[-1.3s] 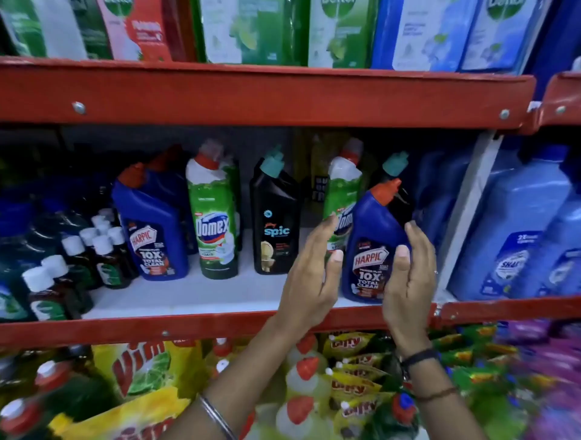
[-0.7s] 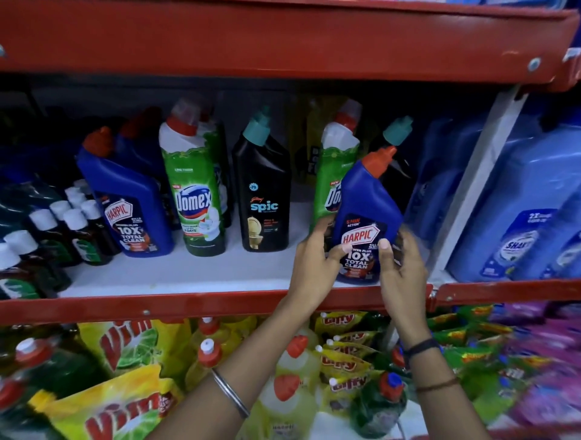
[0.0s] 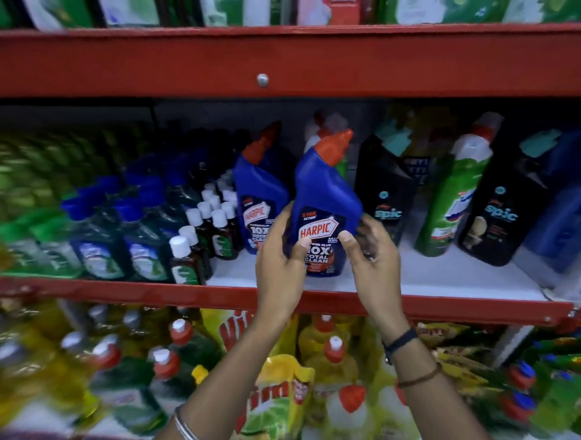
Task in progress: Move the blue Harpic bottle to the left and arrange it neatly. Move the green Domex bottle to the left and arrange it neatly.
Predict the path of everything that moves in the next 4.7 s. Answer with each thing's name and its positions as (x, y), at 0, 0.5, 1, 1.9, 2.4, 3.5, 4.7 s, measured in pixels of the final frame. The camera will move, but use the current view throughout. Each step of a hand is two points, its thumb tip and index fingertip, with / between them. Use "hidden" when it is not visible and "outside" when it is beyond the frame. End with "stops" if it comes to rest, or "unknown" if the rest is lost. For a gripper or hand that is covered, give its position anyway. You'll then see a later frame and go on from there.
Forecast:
blue Harpic bottle: (324, 210) (256, 215) stops
green Domex bottle: (457, 191) (457, 191) (457, 191) (461, 186) (464, 194) (327, 200) (325, 204)
left hand: (305, 238)/(296, 203) (240, 243)/(228, 206) (243, 239)/(227, 208) (450, 230)/(437, 200) (447, 229)/(440, 202) (313, 237)/(300, 209) (480, 226)/(463, 203)
right hand: (343, 232)/(349, 212) (270, 233)/(283, 216) (273, 236)/(283, 217) (461, 221)/(470, 198) (457, 227)/(476, 205) (328, 232)/(344, 209) (505, 229)/(540, 215)

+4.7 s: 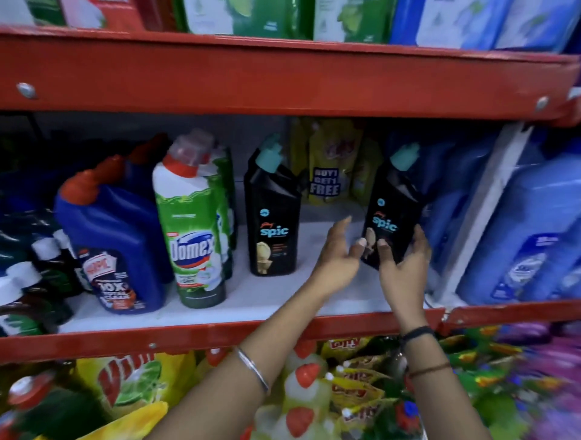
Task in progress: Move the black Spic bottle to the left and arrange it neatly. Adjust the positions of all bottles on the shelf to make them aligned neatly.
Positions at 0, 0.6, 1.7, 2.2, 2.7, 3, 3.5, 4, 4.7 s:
black Spic bottle: (390, 213) (374, 220) (276, 236) (273, 239) stops
left hand: (361, 239)/(349, 216) (364, 243)/(353, 223) (248, 270)/(241, 234) (241, 276)/(235, 232) (181, 278)/(178, 244) (157, 271)/(155, 230) (151, 271)/(158, 230) (10, 288)/(37, 242) (8, 284)/(44, 237)
right hand: (382, 241)/(413, 225) (380, 245)/(400, 222) (289, 260)/(296, 235) (305, 258)/(291, 244) (271, 285)/(265, 260) (195, 277)/(199, 243) (201, 274)/(200, 248) (112, 302)/(145, 259) (96, 281)/(140, 244)

